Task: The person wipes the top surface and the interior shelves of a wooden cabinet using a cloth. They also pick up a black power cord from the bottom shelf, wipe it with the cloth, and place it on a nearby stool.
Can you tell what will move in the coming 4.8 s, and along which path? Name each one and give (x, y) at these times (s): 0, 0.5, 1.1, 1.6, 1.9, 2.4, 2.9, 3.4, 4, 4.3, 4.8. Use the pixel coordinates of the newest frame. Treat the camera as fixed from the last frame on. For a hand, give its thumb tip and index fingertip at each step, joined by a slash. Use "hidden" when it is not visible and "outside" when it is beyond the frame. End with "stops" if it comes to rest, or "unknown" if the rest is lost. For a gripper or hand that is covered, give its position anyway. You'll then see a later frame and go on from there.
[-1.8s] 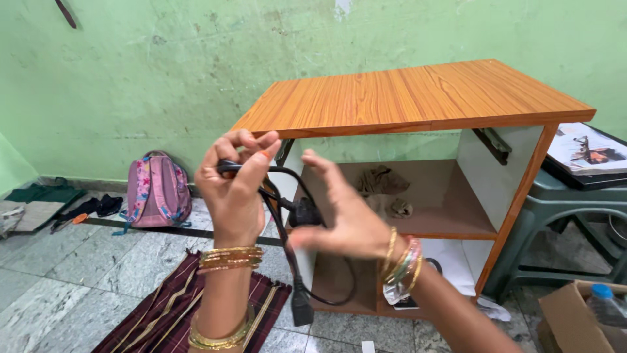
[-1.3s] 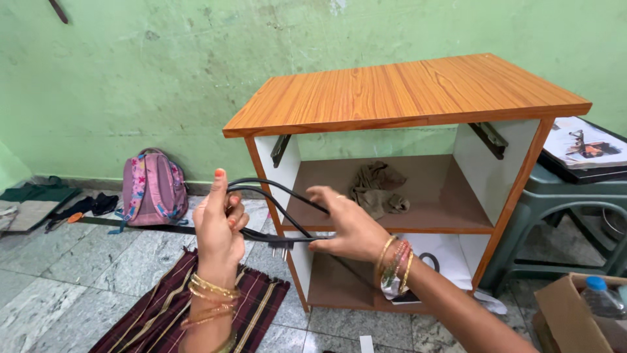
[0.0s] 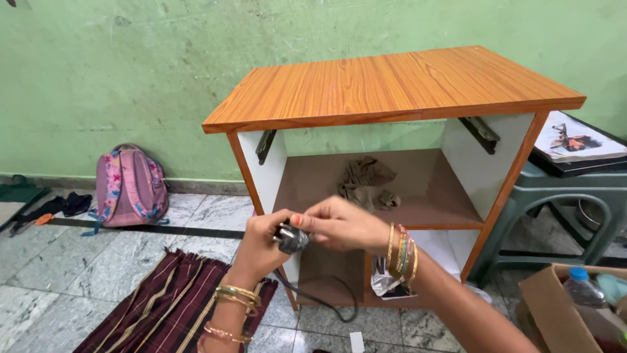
black power cord: (292, 250) (280, 265) (303, 298) (311, 297) (307, 294) (318, 272) (321, 260) (315, 260) (335, 267) (337, 265) (327, 254)
olive-brown cloth: (366, 183) (362, 174) (286, 239) (305, 235) (325, 227) (330, 202) (346, 199) (342, 213) (332, 201) (329, 199) (338, 193)
left hand: (300, 235)/(300, 217) (287, 220)/(294, 220) (295, 229)/(301, 213) (308, 230)/(317, 212) (315, 213)/(322, 195) (322, 198)/(339, 186) (327, 199)/(342, 178) (324, 200)/(338, 191) (335, 204)/(336, 183) (334, 200)/(332, 179) (329, 206)/(324, 162)
right hand: (297, 221)/(310, 242) (363, 202)/(368, 189) (303, 218)/(294, 188) (312, 209)/(305, 180) (319, 192)/(312, 174) (335, 174)/(329, 159) (351, 150)/(339, 156) (337, 187)/(327, 168) (328, 180)/(320, 160) (330, 177)/(321, 161) (337, 198)/(324, 156)

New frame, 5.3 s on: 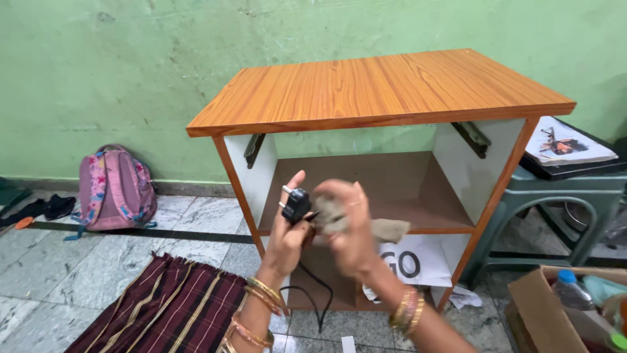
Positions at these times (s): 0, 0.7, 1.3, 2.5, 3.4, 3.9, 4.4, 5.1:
black power cord: (306, 270) (286, 266) (292, 270) (236, 242) (250, 222) (251, 238) (255, 251) (251, 196)
olive-brown cloth: (335, 218) (347, 205) (311, 217) (317, 321) (251, 278) (304, 336) (253, 242) (268, 256)
left hand: (308, 223)/(301, 172) (277, 233)/(273, 179) (294, 192)/(290, 172) (164, 152)/(109, 149) (225, 175)/(235, 155) (221, 137)/(219, 132) (279, 169)/(279, 155) (217, 111)/(227, 118)
right hand: (331, 221)/(333, 194) (365, 175)/(360, 178) (334, 186)/(302, 183) (317, 321)/(321, 297) (275, 267)/(270, 250) (315, 321)/(313, 304) (270, 206)/(261, 185) (275, 231)/(265, 231)

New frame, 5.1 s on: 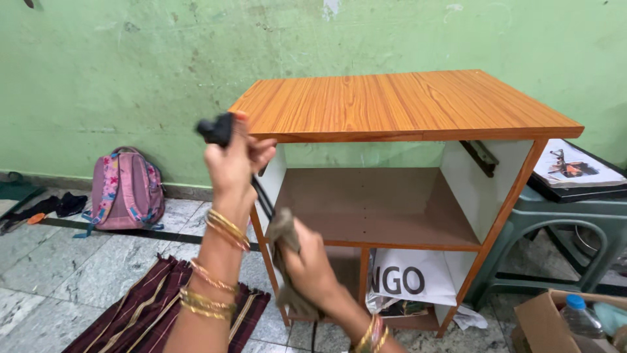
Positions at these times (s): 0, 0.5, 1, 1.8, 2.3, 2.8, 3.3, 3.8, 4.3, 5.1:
black power cord: (265, 201) (225, 218) (79, 189) (209, 199) (273, 182) (303, 165) (325, 179) (326, 259) (379, 258) (552, 283)
olive-brown cloth: (287, 255) (321, 299) (400, 255) (417, 213) stops
left hand: (238, 119)/(246, 125) (90, 83)/(108, 113) outside (91, 71)/(117, 104) (241, 257)/(247, 289) (347, 243)/(315, 185) (314, 215)/(307, 205) (320, 274)/(314, 257) (374, 274)/(367, 251) (524, 302)/(515, 252)
right hand: (286, 237)/(277, 235) (323, 312)/(322, 293) (412, 235)/(411, 228) (271, 291)/(268, 275) (332, 183)/(330, 182) (356, 146)/(334, 154) (394, 164)/(379, 172) (337, 293)/(318, 232) (386, 274)/(389, 259) (583, 299)/(582, 286)

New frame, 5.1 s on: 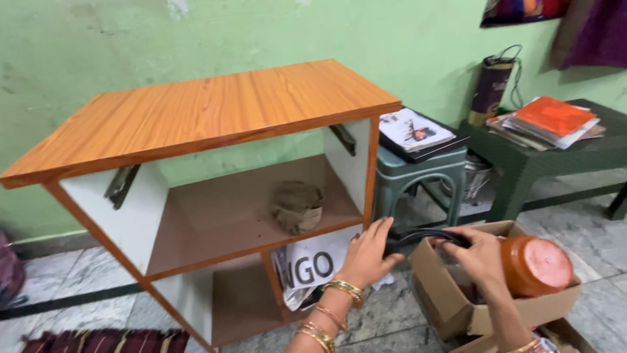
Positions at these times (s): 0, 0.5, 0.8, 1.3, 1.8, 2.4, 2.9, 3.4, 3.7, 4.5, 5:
black power cord: (426, 235) (451, 114) (429, 123) (421, 139) (439, 136) (397, 278) stops
olive-brown cloth: (297, 206) (297, 206) (297, 206) (297, 206) (297, 206) (297, 206) (246, 203) (237, 182) (319, 170) (264, 226) (254, 221)
left hand: (401, 259)/(389, 219) (409, 256)/(407, 226) (436, 201)/(442, 177) (432, 221)/(432, 189) (412, 218)/(411, 185) (312, 225)/(295, 196) (207, 241)/(194, 210) (188, 242)/(174, 217) (196, 251)/(175, 233) (190, 243)/(178, 244) (199, 250)/(185, 244)
right hand: (443, 243)/(441, 233) (450, 124)/(457, 123) (423, 127)/(430, 128) (401, 148)/(435, 126) (408, 186)/(424, 139) (356, 215)/(366, 207) (225, 236)/(232, 211) (232, 192)/(230, 187) (319, 186)/(322, 175) (286, 248)/(271, 239) (261, 247)/(248, 232)

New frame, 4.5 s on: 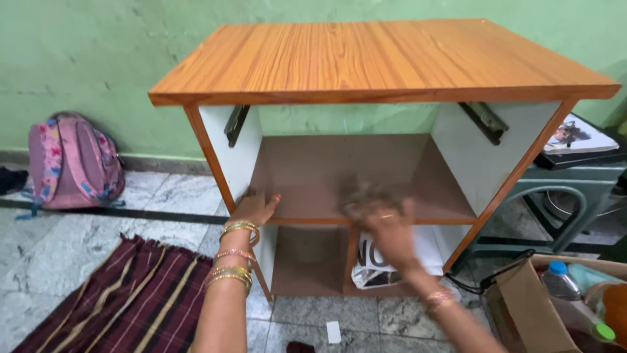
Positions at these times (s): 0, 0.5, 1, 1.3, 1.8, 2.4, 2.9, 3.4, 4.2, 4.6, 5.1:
olive-brown cloth: (362, 198) (365, 192) (293, 198) (412, 190) (283, 169) (271, 140) (273, 191) (443, 189) (414, 139) (411, 143) (551, 35)
left hand: (277, 196)/(262, 194) (281, 205)/(268, 195) (289, 186)/(262, 187) (294, 193)/(265, 179) (277, 209)/(261, 182) (274, 209)/(259, 181) (284, 209)/(255, 185) (293, 218)/(262, 199) (292, 200)/(276, 206) (297, 198)/(276, 180) (267, 117)/(269, 90)
right hand: (376, 226)/(362, 212) (358, 220)/(349, 201) (290, 225)/(285, 210) (411, 211)/(411, 208) (283, 193)/(273, 178) (265, 158)/(259, 152) (278, 219)/(270, 200) (435, 214)/(432, 197) (403, 151)/(401, 137) (399, 162)/(396, 150) (522, 106)/(521, 69)

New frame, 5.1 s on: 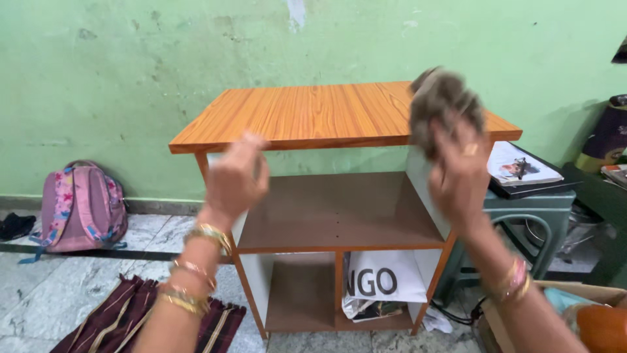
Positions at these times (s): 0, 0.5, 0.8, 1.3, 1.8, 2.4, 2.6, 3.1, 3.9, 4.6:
olive-brown cloth: (444, 106) (313, 115) (218, 120) (339, 111) (404, 111) (198, 120) (216, 123) (465, 103) (295, 101) (372, 96)
left hand: (261, 161)/(262, 142) (190, 116)/(193, 128) (178, 91)/(181, 116) (228, 114)/(193, 131) (232, 122)/(222, 115) (192, 67)/(180, 85) (211, 77)/(191, 105) (244, 104)/(206, 104) (235, 106)/(213, 116) (242, 105)/(215, 117)
right hand: (441, 150)/(435, 126) (287, 128)/(298, 118) (184, 140)/(191, 126) (337, 123)/(342, 126) (409, 122)/(412, 130) (174, 144)/(171, 131) (219, 141)/(216, 131) (475, 107)/(474, 106) (294, 119)/(287, 110) (350, 108)/(352, 113)

